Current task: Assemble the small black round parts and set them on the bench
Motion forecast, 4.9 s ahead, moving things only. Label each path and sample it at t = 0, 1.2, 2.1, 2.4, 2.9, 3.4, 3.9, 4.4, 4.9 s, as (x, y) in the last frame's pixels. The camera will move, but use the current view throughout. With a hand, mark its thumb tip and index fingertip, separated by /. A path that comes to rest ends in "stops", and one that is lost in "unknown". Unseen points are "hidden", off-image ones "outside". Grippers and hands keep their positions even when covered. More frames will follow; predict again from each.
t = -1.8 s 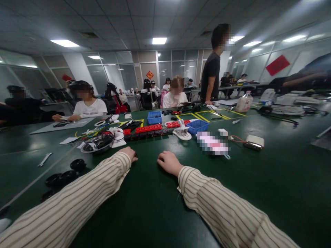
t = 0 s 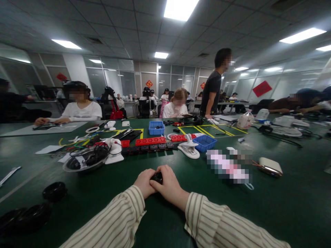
small black round plastic part: (157, 178) (157, 189) (149, 195) (147, 196) (148, 197) (150, 196) (149, 204) (150, 197) (147, 205)
left hand: (157, 186)/(157, 179) (154, 193)/(159, 180) (149, 198)/(153, 186) (150, 203)/(148, 188) (147, 204)/(150, 186) (150, 204)/(151, 188) (146, 206)/(151, 190) (153, 205)/(151, 189) (145, 206)/(150, 188)
right hand: (152, 182)/(157, 174) (156, 191)/(149, 192) (155, 202)/(146, 199) (154, 197)/(150, 185) (148, 203)/(146, 192) (147, 202)/(147, 187) (149, 213)/(143, 210) (150, 194)/(153, 187) (141, 219)/(139, 207)

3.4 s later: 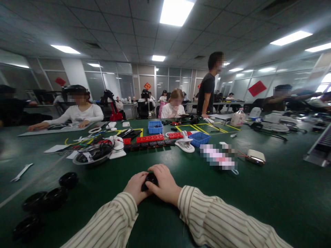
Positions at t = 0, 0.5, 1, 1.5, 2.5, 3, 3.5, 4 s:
small black round plastic part: (150, 181) (149, 187) (150, 182) (147, 188) (149, 185) stops
right hand: (148, 184)/(148, 173) (150, 192)/(145, 190) (150, 179)/(153, 174) (143, 196)/(141, 187) (145, 192)/(144, 180) (150, 184)/(148, 178) (150, 186)/(146, 175) (150, 185)/(145, 178)

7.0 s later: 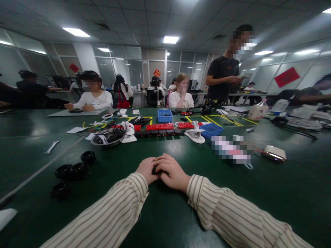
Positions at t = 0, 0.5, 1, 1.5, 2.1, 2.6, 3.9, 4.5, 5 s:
right hand: (163, 174)/(156, 175) (159, 168)/(159, 161) (159, 174)/(155, 166) (159, 167)/(158, 162) (158, 174)/(153, 162) (161, 169)/(156, 166) (160, 175)/(152, 171) (161, 165)/(157, 162) (159, 170)/(155, 162)

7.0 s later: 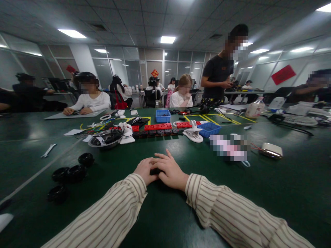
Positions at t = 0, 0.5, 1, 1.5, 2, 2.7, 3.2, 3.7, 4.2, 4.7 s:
right hand: (162, 173)/(151, 172) (157, 165)/(158, 160) (159, 175)/(158, 179) (157, 165)/(158, 160) (159, 174)/(158, 180) (159, 168)/(156, 164) (159, 173)/(152, 166) (160, 170)/(155, 167) (160, 173)/(153, 167) (160, 170)/(155, 166)

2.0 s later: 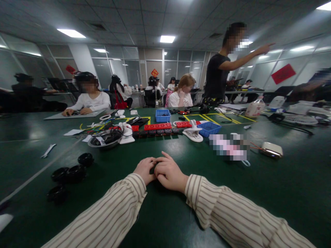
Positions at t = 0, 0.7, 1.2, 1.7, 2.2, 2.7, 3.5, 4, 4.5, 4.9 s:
small black round plastic part: (154, 170) (157, 168) (157, 169) (157, 169) (157, 170) (157, 169) (162, 164) (161, 164) (161, 164) (162, 167)
left hand: (156, 174)/(159, 164) (159, 174)/(159, 164) (156, 173)/(159, 164) (157, 173)/(159, 164) (155, 173)/(159, 164) (157, 174)/(159, 164) (157, 164)/(156, 152) (162, 168)/(164, 162) (164, 166)/(167, 156) (162, 167)/(164, 165)
right hand: (159, 174)/(158, 180) (159, 167)/(155, 164) (159, 172)/(152, 166) (160, 170)/(154, 166) (159, 172)/(153, 166) (160, 170)/(155, 166) (162, 160)/(162, 152) (158, 176)/(157, 164) (159, 175)/(159, 166) (158, 179)/(155, 165)

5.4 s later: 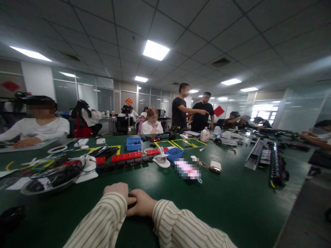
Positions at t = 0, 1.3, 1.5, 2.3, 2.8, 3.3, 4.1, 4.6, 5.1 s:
small black round plastic part: (131, 200) (128, 206) (123, 206) (118, 212) (119, 209) (123, 204) (125, 203) (125, 203) (123, 206)
left hand: (134, 197)/(128, 192) (123, 211)/(122, 187) (124, 220)/(127, 192) (120, 216)/(128, 197) (119, 216)/(128, 194) (123, 216)/(129, 200) (126, 217)/(127, 191) (126, 217)/(128, 192) (124, 215)/(127, 202)
right hand: (123, 218)/(127, 207) (130, 192)/(131, 182) (120, 194)/(124, 188) (115, 212)/(115, 205) (117, 209)/(117, 205) (117, 209)/(118, 192) (120, 206)/(126, 190) (119, 207)/(126, 192) (122, 210)/(120, 203)

